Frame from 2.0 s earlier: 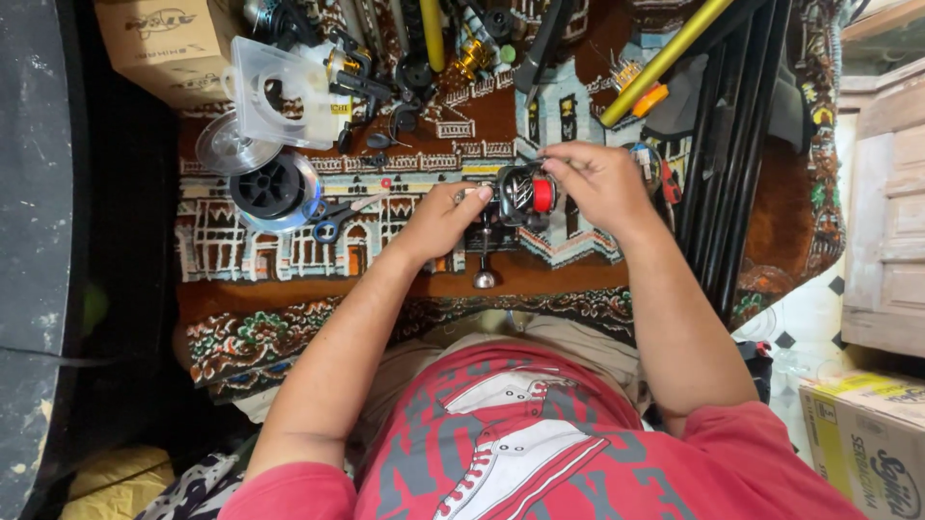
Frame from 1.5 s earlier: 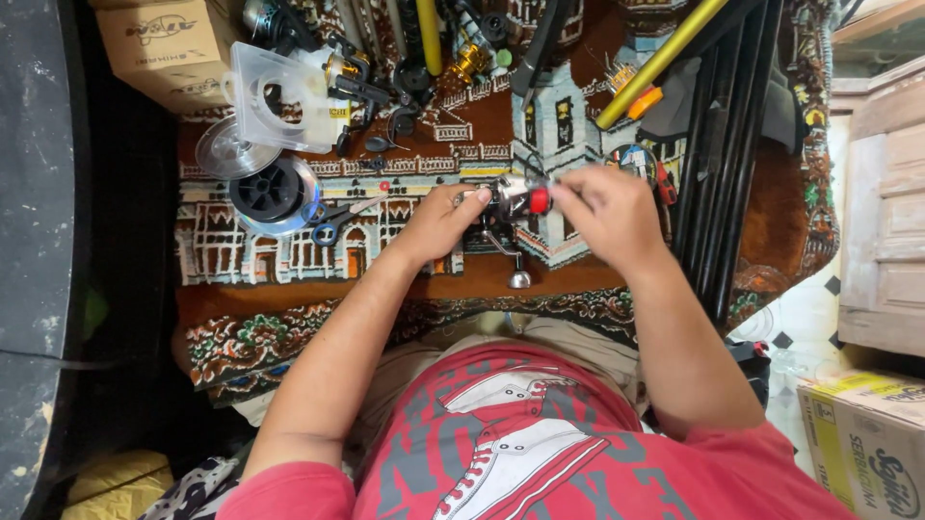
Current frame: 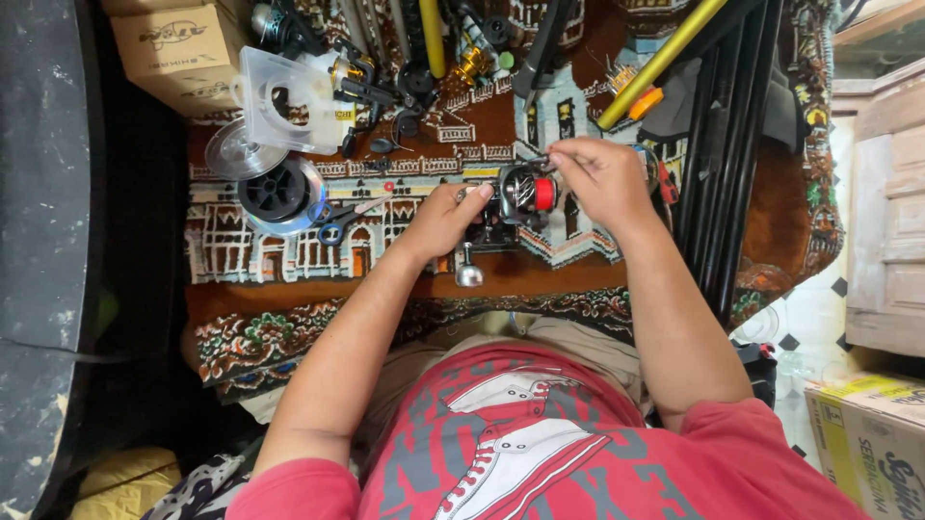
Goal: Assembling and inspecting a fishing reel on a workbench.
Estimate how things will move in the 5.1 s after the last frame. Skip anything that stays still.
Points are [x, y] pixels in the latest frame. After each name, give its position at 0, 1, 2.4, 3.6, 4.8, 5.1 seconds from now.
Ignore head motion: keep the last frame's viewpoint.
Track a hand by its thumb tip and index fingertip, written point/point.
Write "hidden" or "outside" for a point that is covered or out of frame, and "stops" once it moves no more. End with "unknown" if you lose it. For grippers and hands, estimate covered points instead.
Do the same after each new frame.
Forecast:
right hand: [553, 162]/[544, 153] [554, 179]/[547, 174] [552, 240]/[553, 223] [551, 173]/[544, 169] [563, 180]/[559, 163] [557, 219]/[550, 218]

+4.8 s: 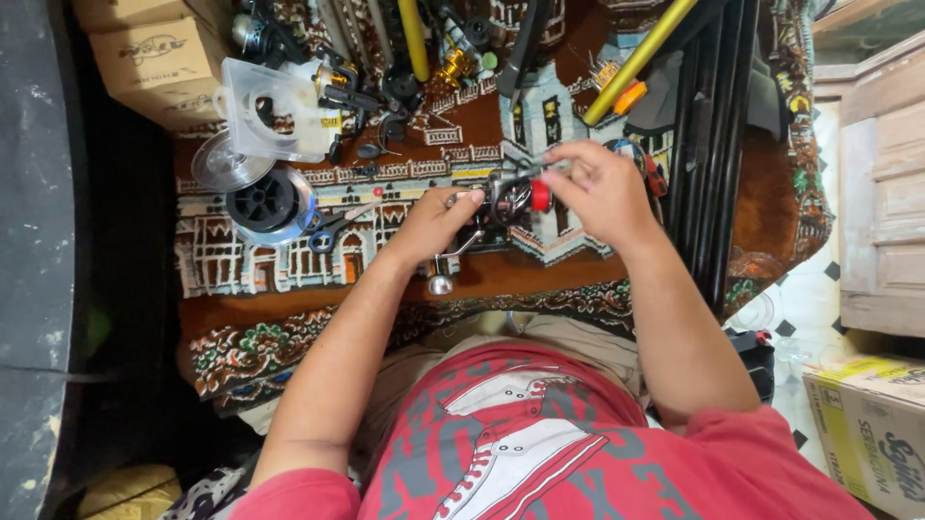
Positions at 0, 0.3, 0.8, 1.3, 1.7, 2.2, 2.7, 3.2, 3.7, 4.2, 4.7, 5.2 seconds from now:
right hand: [549, 176]/[545, 160] [546, 215]/[540, 215] [543, 170]/[537, 161] [550, 198]/[546, 195] [546, 220]/[542, 217] [546, 166]/[529, 158] [549, 183]/[547, 171] [536, 245]/[540, 233] [542, 175]/[530, 166] [545, 189]/[550, 174] [550, 235]/[541, 235] [544, 168]/[532, 164]

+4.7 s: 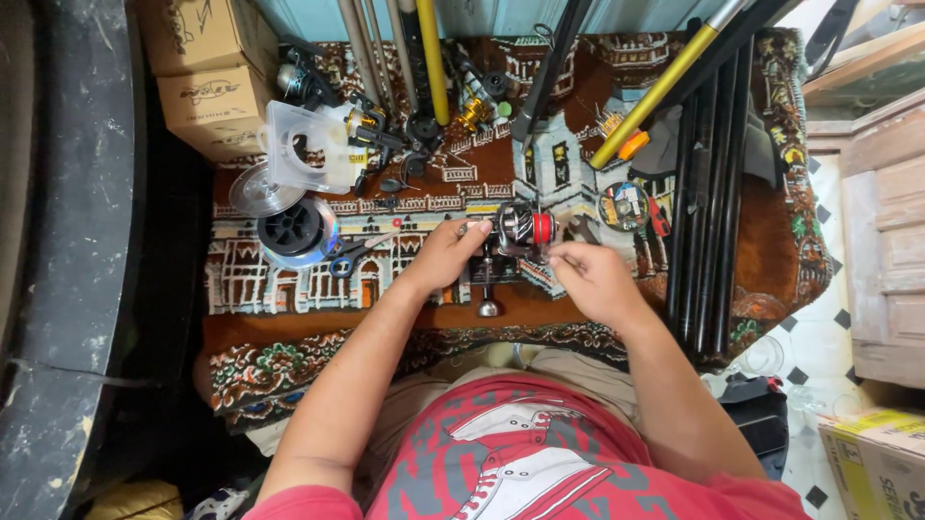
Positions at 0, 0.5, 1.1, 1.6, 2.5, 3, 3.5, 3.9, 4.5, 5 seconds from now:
black and silver spinning reel with red line: [512, 230] [517, 238] [516, 238] [526, 247] [514, 241] [513, 237] [512, 245] [514, 247] [512, 242] [514, 235]
right hand: [557, 267]/[548, 267] [552, 204]/[541, 200] [550, 279]/[554, 265] [556, 220]/[548, 212] [541, 269]/[541, 263] [533, 272]/[542, 271] [550, 248]/[556, 248] [547, 213]/[538, 212] [545, 262]/[552, 263] [551, 213]/[551, 210]

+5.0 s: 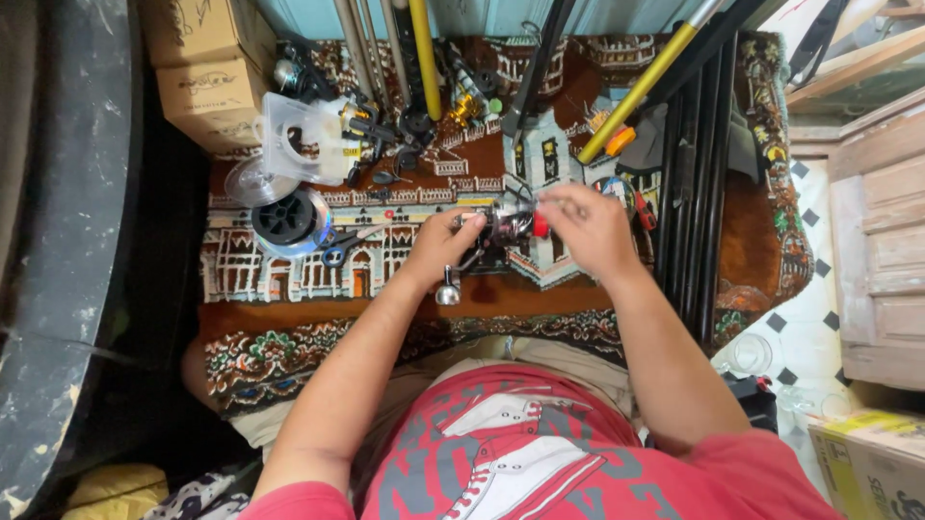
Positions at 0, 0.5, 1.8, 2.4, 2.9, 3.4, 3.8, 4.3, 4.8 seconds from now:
left hand: [484, 219]/[485, 224] [476, 197]/[481, 221] [480, 211]/[483, 230] [485, 206]/[486, 232] [485, 209]/[486, 230] stops
right hand: [541, 203]/[541, 200] [538, 261]/[533, 254] [542, 242]/[533, 245] [539, 224]/[535, 225] [536, 188]/[527, 180] [539, 226]/[540, 222] [540, 234]/[539, 241] [535, 192]/[528, 187] [550, 216]/[546, 217]

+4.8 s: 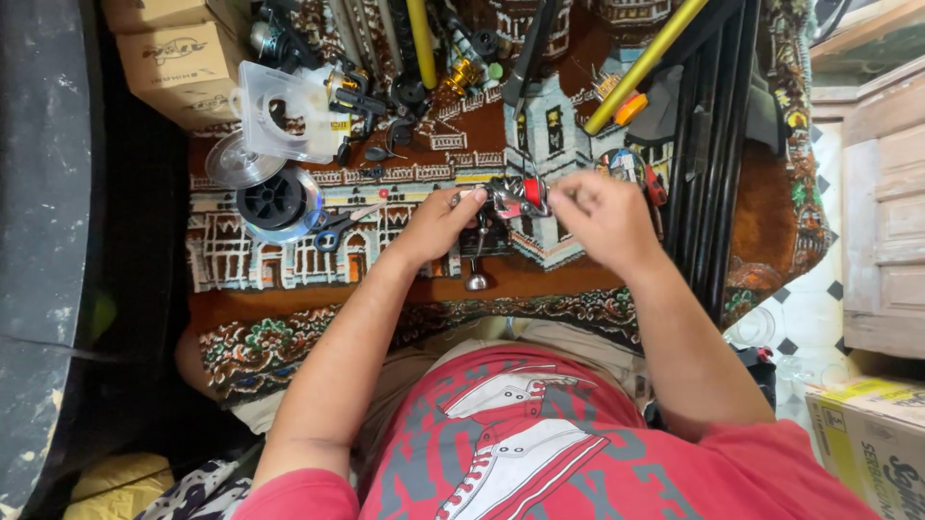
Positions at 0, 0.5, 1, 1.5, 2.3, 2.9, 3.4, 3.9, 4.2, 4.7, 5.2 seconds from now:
right hand: [557, 195]/[553, 195] [544, 210]/[543, 186] [543, 205]/[537, 207] [537, 173]/[541, 161] [543, 175]/[543, 161] [556, 231]/[546, 225] [562, 196]/[536, 171] [551, 187]/[549, 178] [540, 159]/[533, 147] [538, 237]/[549, 235] [541, 163]/[535, 156]

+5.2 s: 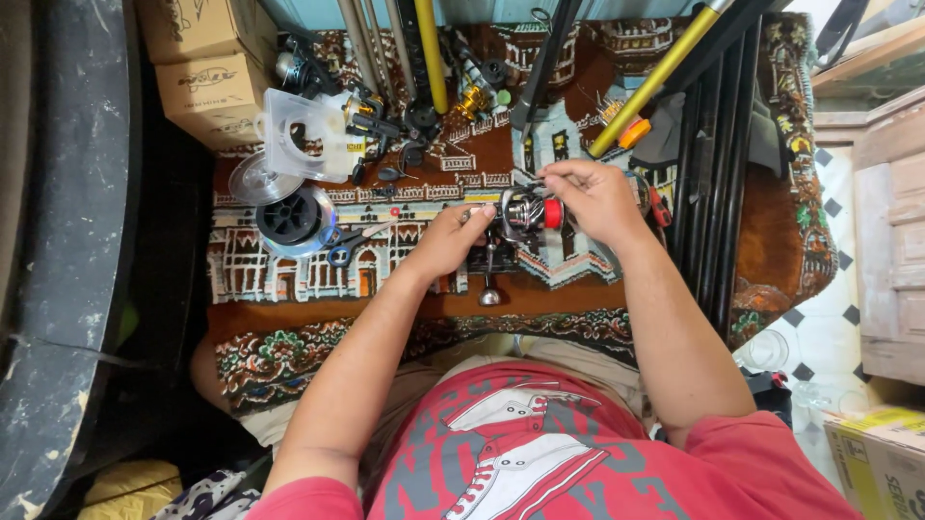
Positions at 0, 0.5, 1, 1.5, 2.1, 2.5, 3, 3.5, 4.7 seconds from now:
right hand: [546, 182]/[540, 176] [556, 250]/[547, 253] [546, 191]/[539, 188] [558, 214]/[560, 206] [560, 252]/[557, 245] [550, 210]/[542, 200] [556, 190]/[547, 178] [554, 261]/[554, 246] [553, 189]/[542, 179]

